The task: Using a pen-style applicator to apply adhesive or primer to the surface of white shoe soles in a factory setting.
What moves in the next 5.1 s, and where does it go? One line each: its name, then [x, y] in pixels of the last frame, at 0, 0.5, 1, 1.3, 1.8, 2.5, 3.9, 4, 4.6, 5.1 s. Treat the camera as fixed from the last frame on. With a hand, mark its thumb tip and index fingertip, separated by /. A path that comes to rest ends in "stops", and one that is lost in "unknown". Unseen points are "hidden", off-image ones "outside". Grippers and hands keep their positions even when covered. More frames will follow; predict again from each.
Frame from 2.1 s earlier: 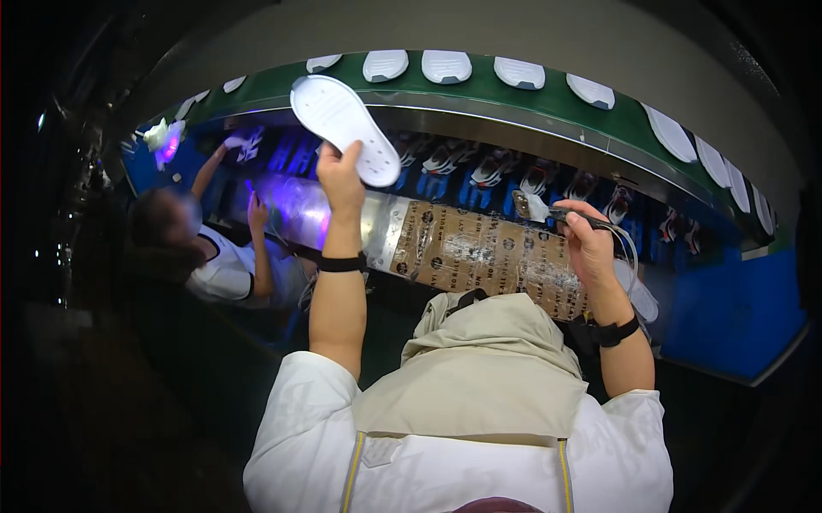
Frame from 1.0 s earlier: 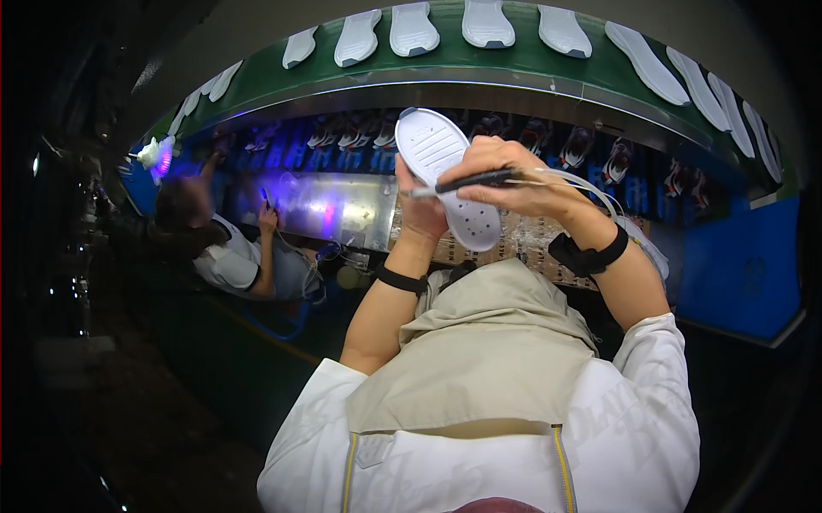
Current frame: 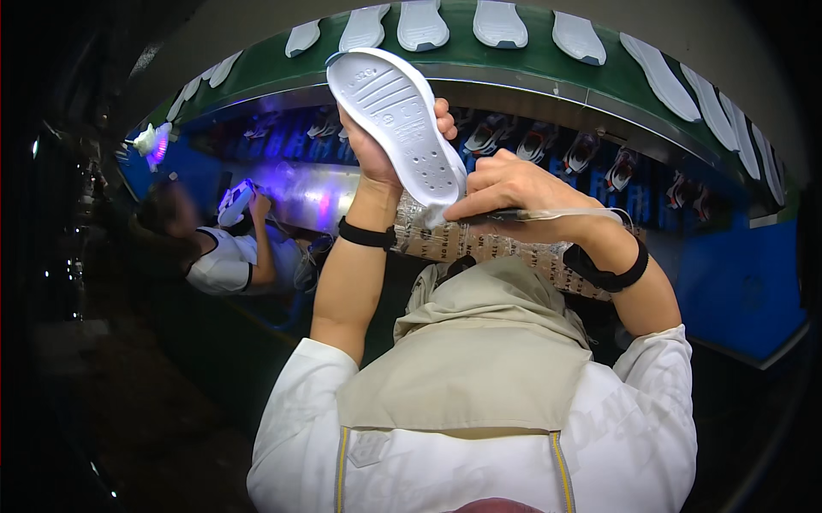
pen-style brush applicator with tube: [495, 214] [509, 202] [509, 199] [489, 209] [503, 193] [469, 218] [444, 188] [445, 196] [461, 229] [473, 214]
white shoe sole: [398, 128] [493, 123] [474, 145] [440, 159] [435, 239] [442, 162] [392, 143] [388, 143] [380, 118] [450, 122]
left hand: [334, 100]/[419, 80] [483, 58]/[509, 96] [495, 94]/[487, 132] [434, 105]/[455, 135] [401, 222]/[437, 231] [419, 172]/[455, 154] [369, 157]/[413, 130] [366, 154]/[411, 127] [336, 129]/[404, 99] [403, 110]/[451, 118]
right hand: [476, 229]/[455, 213] [487, 207]/[466, 191] [497, 209]/[478, 192] [483, 225]/[463, 212] [492, 196]/[488, 191] [462, 219]/[454, 209] [437, 198]/[414, 177] [436, 207]/[412, 189] [451, 237]/[424, 221] [471, 228]/[440, 214]

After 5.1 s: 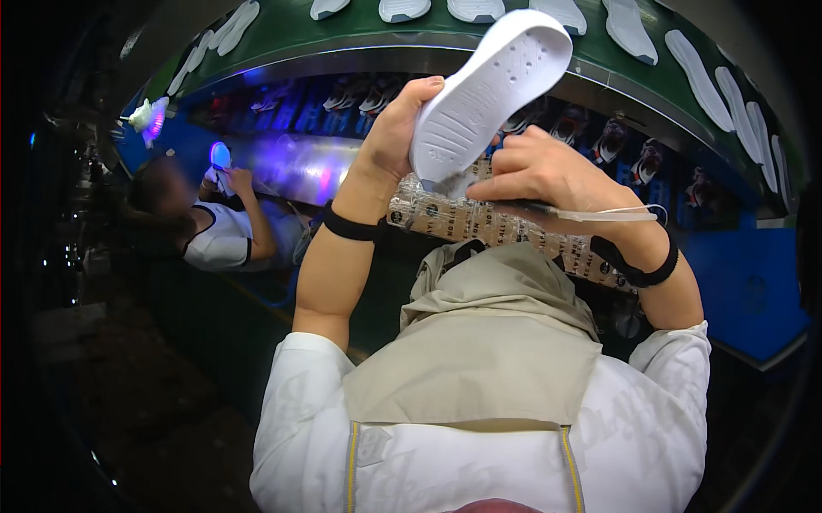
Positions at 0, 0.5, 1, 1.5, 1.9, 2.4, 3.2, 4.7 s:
pen-style brush applicator with tube: [511, 201] [532, 129] [497, 183] [513, 151] [520, 168] [555, 165] [554, 137] [460, 131]
white shoe sole: [488, 96] [477, 129] [452, 141] [395, 81] [297, 13] stops
white shoe sole: [239, 27] [239, 27] [239, 27] [239, 27] [239, 27] [244, 45] [250, 65] [431, 147]
left hand: [437, 79]/[489, 92] [444, 107]/[497, 119] [412, 131]/[464, 125] [336, 76]/[401, 59] [297, 70]/[325, 60] [311, 51]/[299, 37] [267, 48]/[254, 41] [394, 116]/[455, 101]
right hand: [507, 216]/[475, 199] [523, 146]/[512, 125] [489, 197]/[473, 178] [503, 169]/[491, 141] [513, 175]/[504, 157] [549, 170]/[546, 155] [546, 137]/[548, 128] [454, 133]/[441, 117]

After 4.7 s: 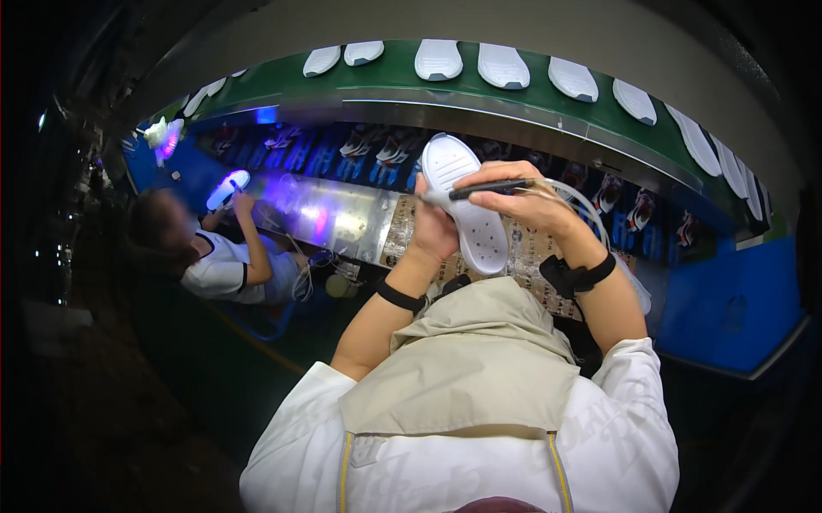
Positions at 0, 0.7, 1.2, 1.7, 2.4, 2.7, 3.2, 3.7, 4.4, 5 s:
pen-style brush applicator with tube: [480, 190] [493, 194] [516, 218] [512, 224] [508, 229] [483, 227] [495, 215] [464, 216] [439, 180] [437, 225]
white shoe sole: [465, 205] [460, 173] [431, 154] [487, 146] [462, 174] [424, 182] [436, 252] [449, 187] [426, 192] [400, 170]
left hand: [414, 170]/[468, 159] [395, 143]/[449, 126] [371, 116]/[449, 112] [460, 79]/[509, 110] [484, 120]/[478, 157] [415, 134]/[444, 162] [410, 239]/[443, 244] [425, 205]/[457, 188] [402, 198]/[442, 181] [376, 179]/[417, 157]
right hand: [475, 191]/[463, 176] [475, 212]/[468, 192] [497, 259]/[478, 245] [502, 239]/[481, 220] [502, 235]/[481, 223] [483, 236]/[464, 226] [491, 215]/[486, 212] [458, 218]/[454, 207] [434, 189]/[425, 166] [429, 232]/[416, 216]

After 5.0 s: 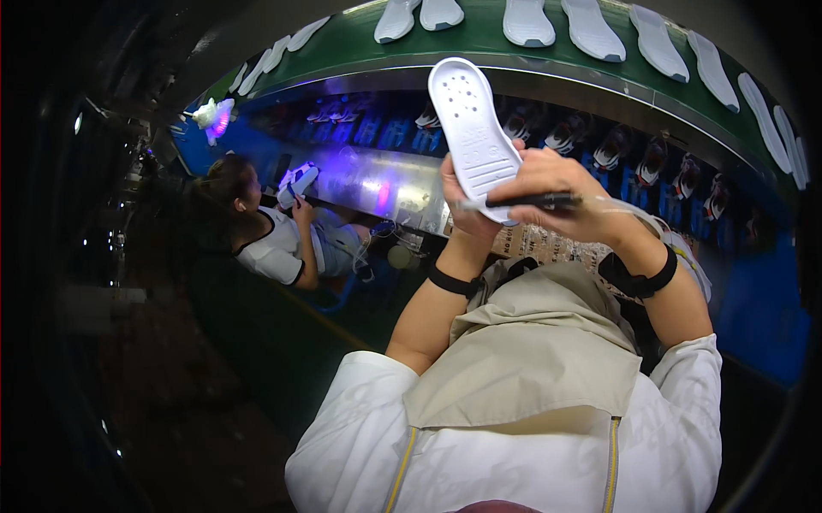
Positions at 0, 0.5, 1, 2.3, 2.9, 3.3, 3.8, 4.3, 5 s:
pen-style brush applicator with tube: [520, 200] [535, 235] [551, 230] [566, 212] [620, 190] [630, 194] [620, 176] [621, 176] [546, 126]
white shoe sole: [477, 139] [453, 114] [493, 109] [353, 32] stops
white shoe sole: [308, 32] [308, 32] [308, 32] [308, 32] hidden hidden hidden [341, 87] [499, 164]
left hand: [449, 149]/[494, 126] [409, 126]/[477, 99] [431, 104]/[510, 99] [344, 65]/[382, 55] [310, 66]/[309, 67] [311, 66]/[306, 66] [307, 73]/[297, 72] [323, 90]/[312, 89] [447, 138]/[507, 121]
right hand: [511, 207]/[497, 190] [528, 246]/[503, 229] [543, 238]/[514, 219] [558, 223]/[547, 201] [610, 192]/[608, 181] [600, 168]/[600, 156] [597, 165]/[599, 152] [613, 178]/[610, 165] [539, 131]/[529, 123]

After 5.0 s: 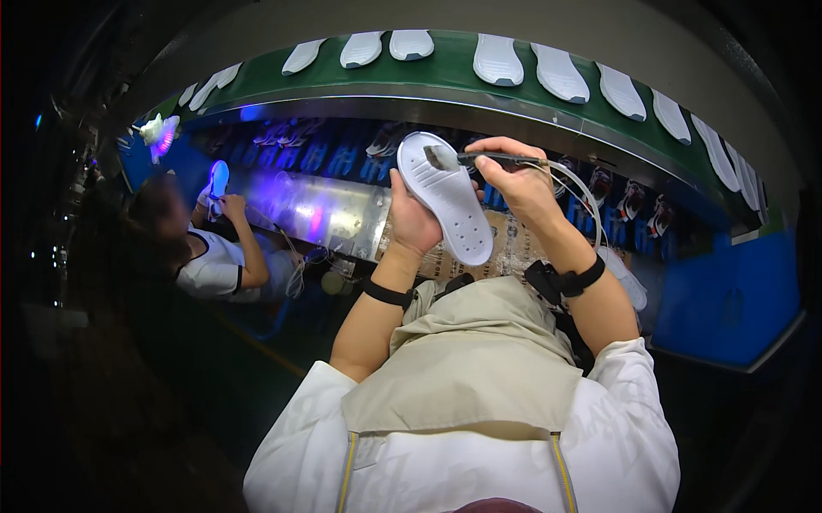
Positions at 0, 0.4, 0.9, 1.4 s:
pen-style brush applicator with tube: [485, 156] [480, 165] [467, 217] [484, 240]
white shoe sole: [446, 198] [452, 196] [436, 179] [415, 161]
left hand: [387, 167]/[446, 151] [397, 162]/[451, 148] [373, 149]/[432, 130] [347, 124]/[419, 119]
right hand: [479, 162]/[470, 153] [476, 180]/[462, 165] [459, 226]/[445, 207] [468, 251]/[447, 235]

